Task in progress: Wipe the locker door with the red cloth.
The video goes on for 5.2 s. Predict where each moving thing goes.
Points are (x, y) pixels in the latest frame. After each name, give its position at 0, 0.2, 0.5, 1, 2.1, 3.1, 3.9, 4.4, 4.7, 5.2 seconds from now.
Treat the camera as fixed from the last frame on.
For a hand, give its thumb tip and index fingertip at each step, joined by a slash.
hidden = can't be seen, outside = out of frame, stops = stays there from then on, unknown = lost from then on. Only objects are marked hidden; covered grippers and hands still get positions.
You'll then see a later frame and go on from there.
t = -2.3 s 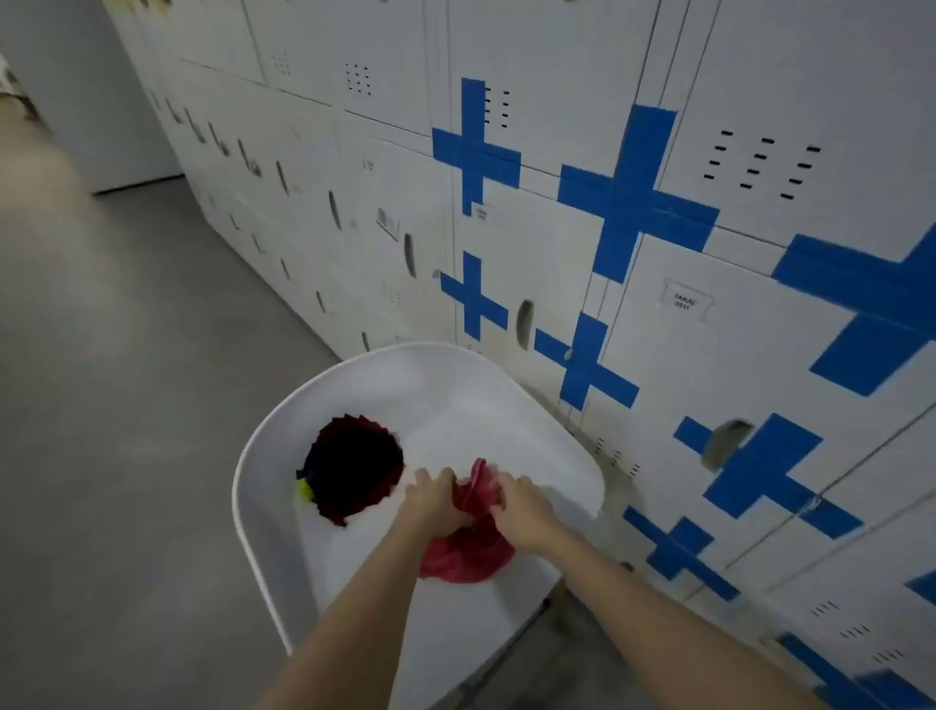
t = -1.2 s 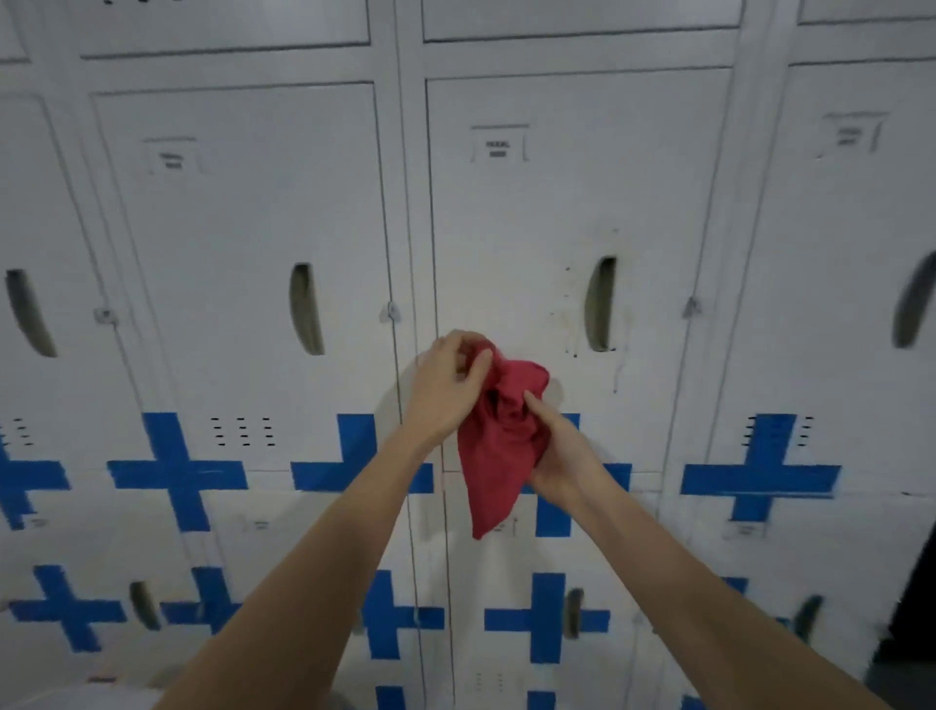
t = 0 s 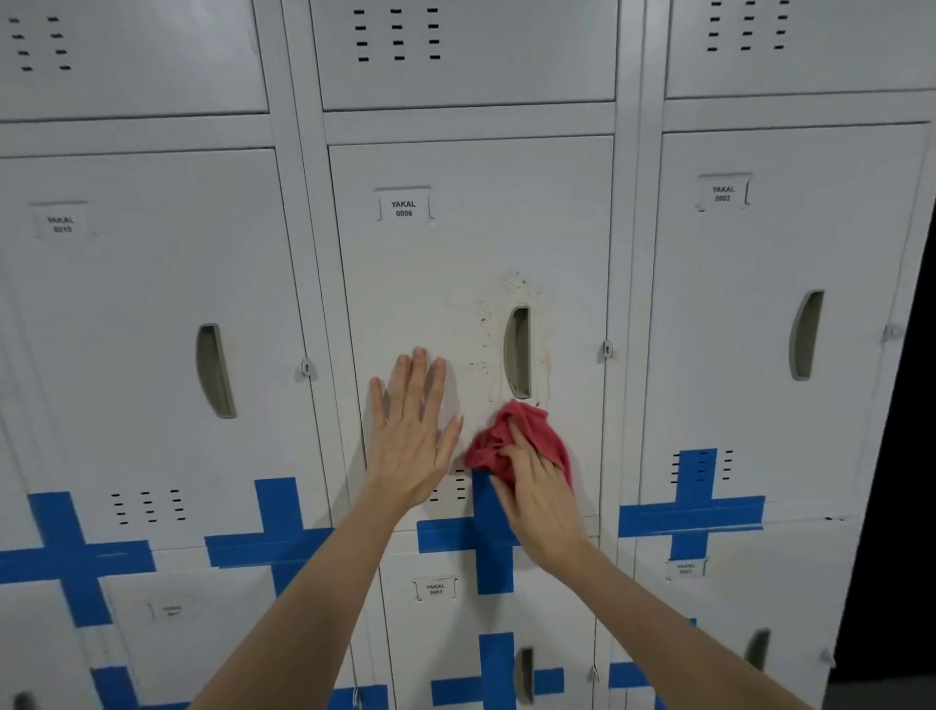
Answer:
red cloth: (521, 439) (582, 443) (535, 449) (588, 437) (589, 374) (563, 275) (564, 401) (416, 430) (435, 377) (459, 362)
left hand: (454, 415)/(432, 362) (456, 413)/(433, 360) (458, 410)/(433, 360) (460, 408)/(433, 356) (470, 403)/(442, 354) (459, 367)/(427, 315) (469, 343)/(455, 314) (418, 309)/(404, 284) (451, 316)/(481, 259) (476, 309)/(525, 275)
right hand: (496, 475)/(498, 444) (543, 455)/(549, 430) (496, 468)/(501, 432) (550, 449)/(555, 423) (579, 419)/(554, 368) (571, 318)/(535, 276) (557, 337)/(549, 317) (516, 320)/(521, 279) (529, 331)/(547, 284) (537, 329)/(550, 278)

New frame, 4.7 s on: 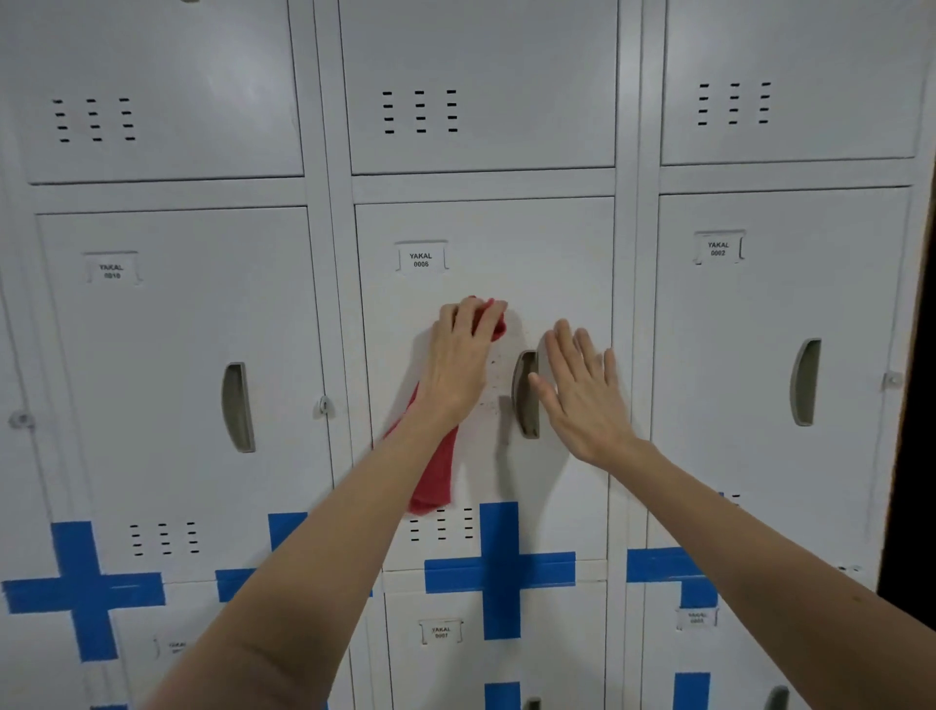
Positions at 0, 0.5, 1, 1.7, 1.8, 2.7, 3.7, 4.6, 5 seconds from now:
red cloth: (446, 417) (469, 402) (469, 414) (444, 427) (438, 428) (444, 527) (477, 549) (483, 557) (518, 551)
left hand: (463, 359)/(491, 306) (486, 353)/(532, 322) (485, 370)/(534, 335) (453, 384)/(479, 327) (463, 377)/(488, 322) (456, 476)/(505, 440) (480, 488)/(518, 438) (481, 502)/(518, 449) (517, 449)/(529, 431)
right hand: (537, 374)/(554, 330) (544, 373)/(556, 325) (544, 371)/(561, 322) (545, 371)/(562, 324) (542, 371)/(559, 324) (545, 371)/(560, 325) (546, 369)/(561, 325) (561, 477)/(548, 463) (521, 467)/(523, 440)

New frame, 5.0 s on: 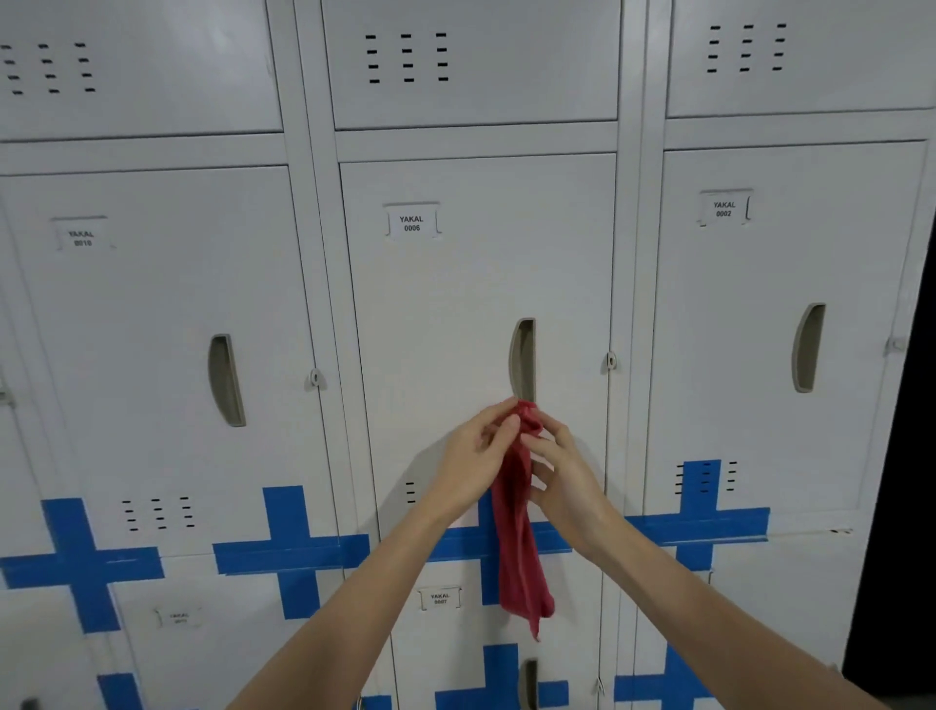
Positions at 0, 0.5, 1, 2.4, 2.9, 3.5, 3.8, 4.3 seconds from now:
red cloth: (516, 520) (534, 529) (512, 537) (549, 513) (577, 439) (583, 444) (594, 460) (552, 458)
left hand: (515, 419)/(527, 400) (484, 376)/(460, 329) (480, 378)/(456, 329) stops
right hand: (519, 437)/(520, 410) (504, 429)/(492, 397) (526, 438)/(508, 429) (562, 451)/(551, 387) (577, 374)/(548, 306) (589, 382)/(548, 319) (606, 390)/(564, 340) (541, 365)/(534, 360)

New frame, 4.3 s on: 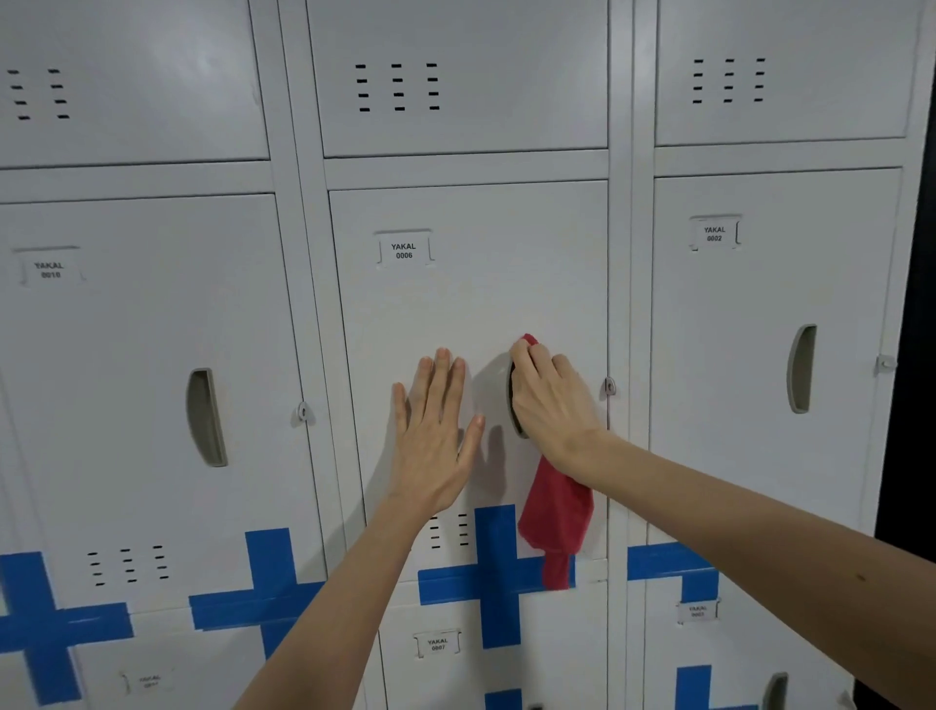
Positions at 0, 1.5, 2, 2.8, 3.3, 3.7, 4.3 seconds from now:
red cloth: (554, 490) (524, 510) (535, 538) (595, 474) (539, 521) (562, 495) (552, 546)
left hand: (475, 413)/(453, 360) (480, 409)/(454, 356) (524, 406)/(527, 404) (476, 422)/(449, 365) (484, 418)/(456, 364) (486, 415)/(453, 364) (490, 410)/(454, 361)
right hand: (540, 393)/(532, 387) (536, 413)/(511, 392) (538, 418)/(542, 388) (534, 386)/(526, 356) (537, 429)/(516, 390) (548, 420)/(534, 380) (517, 441)/(524, 431)

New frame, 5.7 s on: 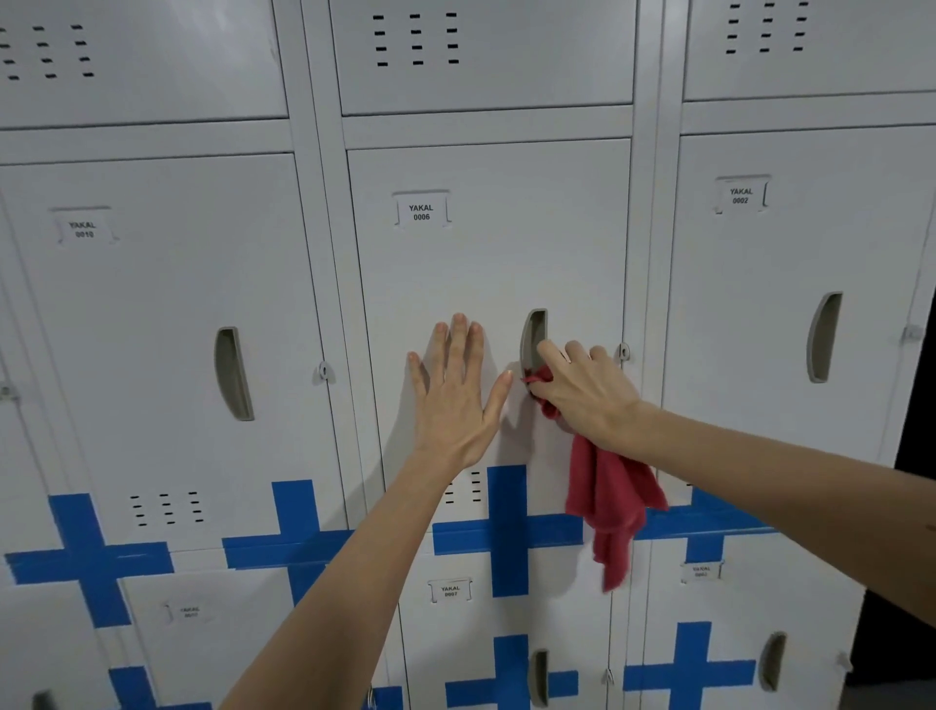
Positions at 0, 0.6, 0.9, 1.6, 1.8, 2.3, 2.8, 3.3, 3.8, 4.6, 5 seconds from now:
red cloth: (607, 480) (568, 462) (590, 486) (573, 511) (581, 517) (578, 480) (603, 471) (585, 473) (599, 464) (579, 459) (595, 495)
right hand: (561, 396)/(541, 383) (563, 380)/(529, 379) (566, 412)/(540, 390) (572, 454)/(529, 396) (605, 463)/(567, 397) (566, 398)/(545, 376) (564, 376)/(521, 382) (590, 378)/(558, 393) (552, 383)/(539, 375) (568, 367)/(526, 382) (573, 408)/(556, 410)

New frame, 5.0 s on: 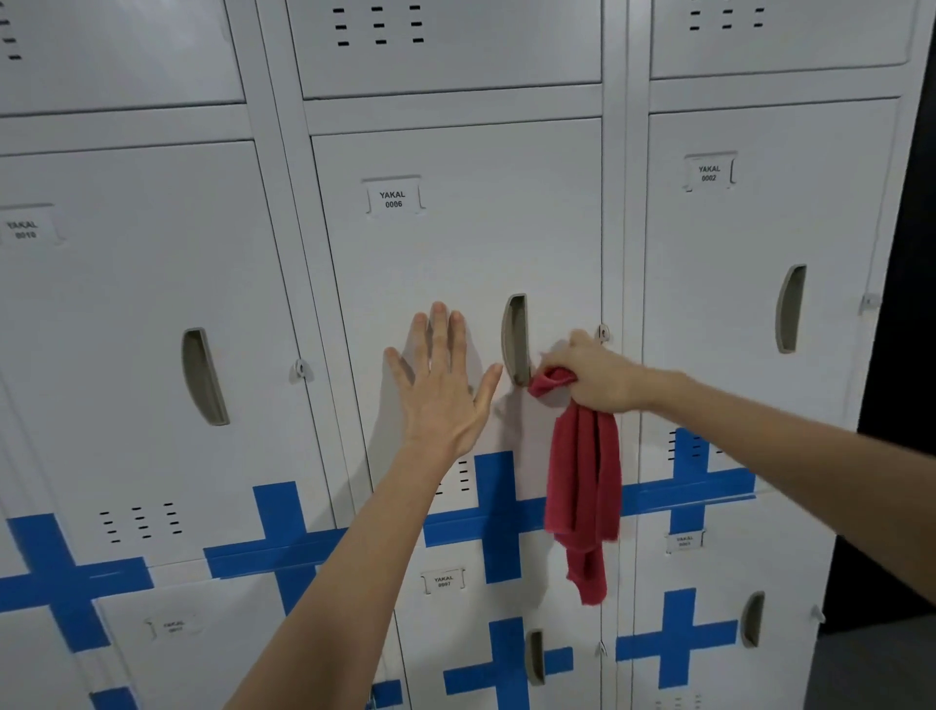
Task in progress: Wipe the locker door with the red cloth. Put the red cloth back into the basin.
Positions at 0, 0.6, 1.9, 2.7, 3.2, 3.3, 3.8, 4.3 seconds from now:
red cloth: (582, 476) (503, 504) (510, 474) (510, 478) (349, 516) (300, 550) outside outside
left hand: (492, 363)/(453, 314) (499, 412)/(499, 408) (519, 384)/(520, 375) (500, 357)/(488, 359) (325, 486)/(317, 472) (275, 532)/(269, 520) outside outside
right hand: (556, 392)/(539, 394) (504, 445)/(493, 387) (550, 382)/(549, 336) (505, 476)/(509, 441) (385, 503)/(378, 485) (313, 503)/(294, 515) outside outside

